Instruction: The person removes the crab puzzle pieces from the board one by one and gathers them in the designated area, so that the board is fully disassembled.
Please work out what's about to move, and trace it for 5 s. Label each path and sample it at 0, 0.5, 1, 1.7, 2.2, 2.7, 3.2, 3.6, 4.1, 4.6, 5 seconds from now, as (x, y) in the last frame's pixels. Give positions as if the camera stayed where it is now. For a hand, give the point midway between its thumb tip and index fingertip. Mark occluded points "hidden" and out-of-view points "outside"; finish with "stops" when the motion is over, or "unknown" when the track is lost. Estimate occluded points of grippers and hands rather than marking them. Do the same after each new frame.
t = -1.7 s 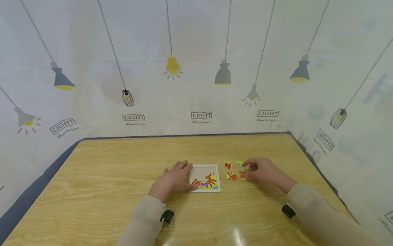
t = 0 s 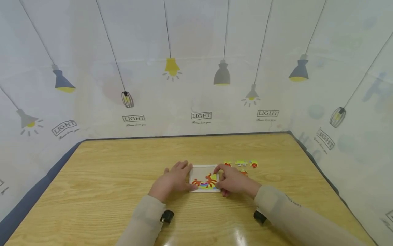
yellow and orange puzzle piece: (212, 178) (212, 176) (212, 177) (212, 176) (226, 162) (249, 157) (256, 172) stops
right hand: (214, 177) (214, 177) (214, 176) (215, 173) (224, 162) (248, 155) (253, 172) (254, 171) (255, 173) (255, 172) (235, 162)

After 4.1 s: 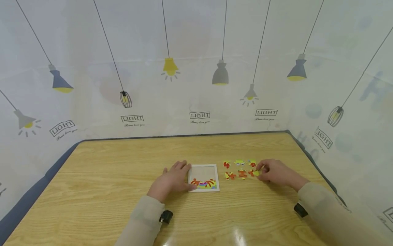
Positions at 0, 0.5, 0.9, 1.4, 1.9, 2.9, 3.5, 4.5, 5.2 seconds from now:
right hand: (254, 172) (254, 171) (234, 161) (203, 171) (198, 180) (197, 182) (196, 181) (196, 182) (199, 181)

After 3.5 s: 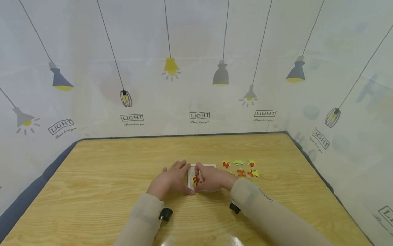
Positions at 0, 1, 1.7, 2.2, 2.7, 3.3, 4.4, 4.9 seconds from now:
red-striped crab legs puzzle piece: (196, 181) (196, 181) (200, 180) (201, 179) (215, 165) (232, 184) (231, 188) (231, 188)
right hand: (196, 180) (196, 181) (199, 180) (201, 178) (213, 164) (230, 184) (228, 173) (203, 178)

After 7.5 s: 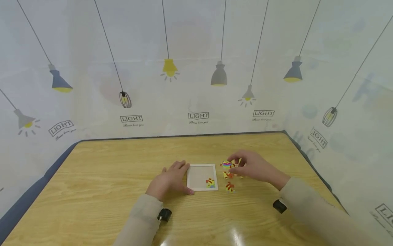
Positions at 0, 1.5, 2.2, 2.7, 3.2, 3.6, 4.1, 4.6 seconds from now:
purple and blue striped puzzle piece: (227, 164) (244, 186) stops
crab legs puzzle piece with blue corner: (211, 183) (211, 183) (210, 182) (211, 182) (210, 180) (227, 165) (252, 172) (256, 183)
right hand: (227, 165) (229, 172) (210, 181) (210, 181) (210, 178) (225, 165) (249, 171) (253, 181)

